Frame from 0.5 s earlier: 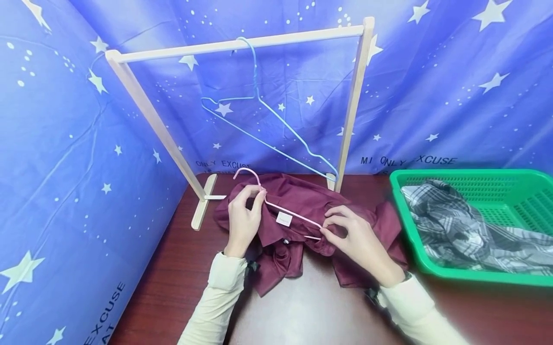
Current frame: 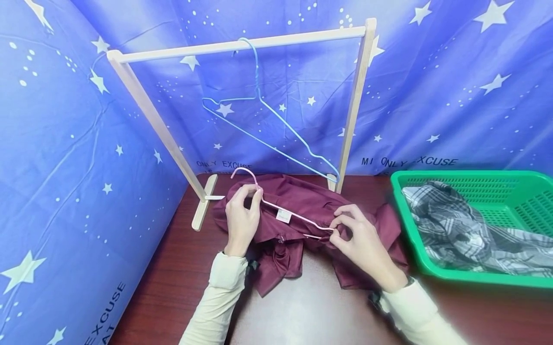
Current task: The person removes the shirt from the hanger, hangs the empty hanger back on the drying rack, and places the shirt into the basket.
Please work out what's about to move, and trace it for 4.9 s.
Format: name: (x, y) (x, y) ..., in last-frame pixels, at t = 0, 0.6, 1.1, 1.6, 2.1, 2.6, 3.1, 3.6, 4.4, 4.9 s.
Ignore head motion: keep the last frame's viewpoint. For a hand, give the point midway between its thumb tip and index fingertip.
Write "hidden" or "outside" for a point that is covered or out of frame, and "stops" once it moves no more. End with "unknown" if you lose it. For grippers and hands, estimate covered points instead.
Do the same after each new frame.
pink wire hanger: (266, 204) (259, 202) (256, 201) (256, 202) (260, 204) (266, 205) (274, 207) (285, 205) (305, 201) (311, 200)
left hand: (267, 190) (259, 187) (254, 186) (254, 185) (258, 187) (267, 189) (271, 200) (263, 205) (254, 208) (253, 211)
right hand: (341, 232) (351, 228) (352, 225) (353, 226) (344, 233) (335, 228) (346, 221) (360, 217) (385, 213) (394, 213)

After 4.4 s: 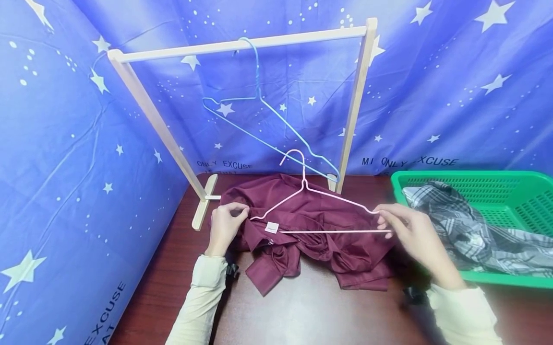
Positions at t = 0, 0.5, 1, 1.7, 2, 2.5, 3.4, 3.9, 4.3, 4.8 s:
pink wire hanger: (305, 201) (311, 199) (318, 198) (333, 192) (335, 192) (334, 190) (337, 182) (343, 166) (349, 149) (359, 128)
left hand: (254, 208) (253, 210) (253, 212) (254, 213) (249, 207) (209, 181) (189, 162) stops
right hand: (386, 213) (395, 213) (405, 210) (430, 207) (431, 207) (430, 207) (435, 202) (440, 190) (447, 181) (457, 169)

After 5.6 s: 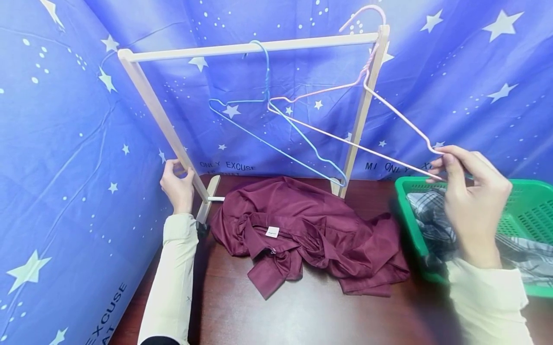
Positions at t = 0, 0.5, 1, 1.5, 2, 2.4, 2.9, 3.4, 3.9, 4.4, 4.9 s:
pink wire hanger: (359, 103) (339, 117) stops
right hand: (448, 150) (421, 160) (408, 177) (396, 196) (372, 207) (348, 213) (324, 220) (309, 224) (297, 234) (297, 241) (302, 240)

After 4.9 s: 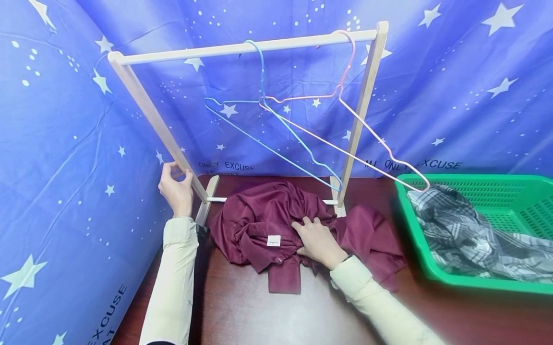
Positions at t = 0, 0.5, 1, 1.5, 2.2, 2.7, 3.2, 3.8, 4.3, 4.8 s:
right hand: (302, 239) (307, 235) (313, 223) (327, 223) (312, 222) (300, 227) (300, 237) (303, 240) (307, 242) (309, 235)

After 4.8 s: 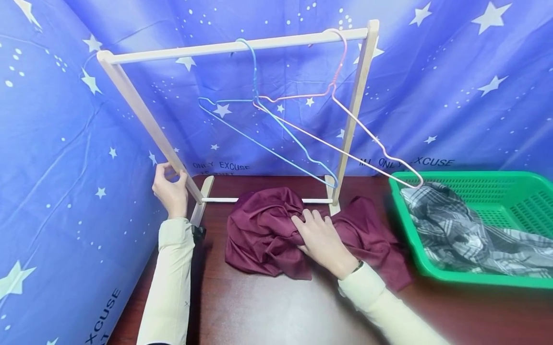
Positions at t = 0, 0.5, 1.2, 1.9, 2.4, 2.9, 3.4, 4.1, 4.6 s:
maroon shirt: (310, 236) (314, 229) (347, 220) (370, 213) (385, 213) (397, 207) (415, 211) (437, 212) (442, 217)
right hand: (305, 234) (312, 220) (349, 206) (391, 203) (415, 200) (451, 197) (480, 201) (500, 201) (503, 212)

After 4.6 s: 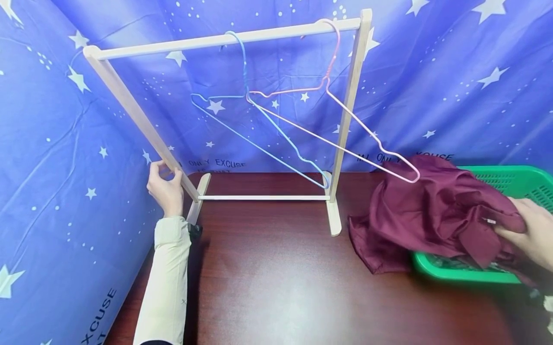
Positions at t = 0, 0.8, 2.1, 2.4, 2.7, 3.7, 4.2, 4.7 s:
maroon shirt: (441, 214) (443, 213) (442, 208) (445, 207) (448, 205) (449, 206) (449, 201) (450, 199)
right hand: (503, 208) (509, 223) (443, 214) (457, 214) (465, 221) (466, 234) (468, 224) (450, 213)

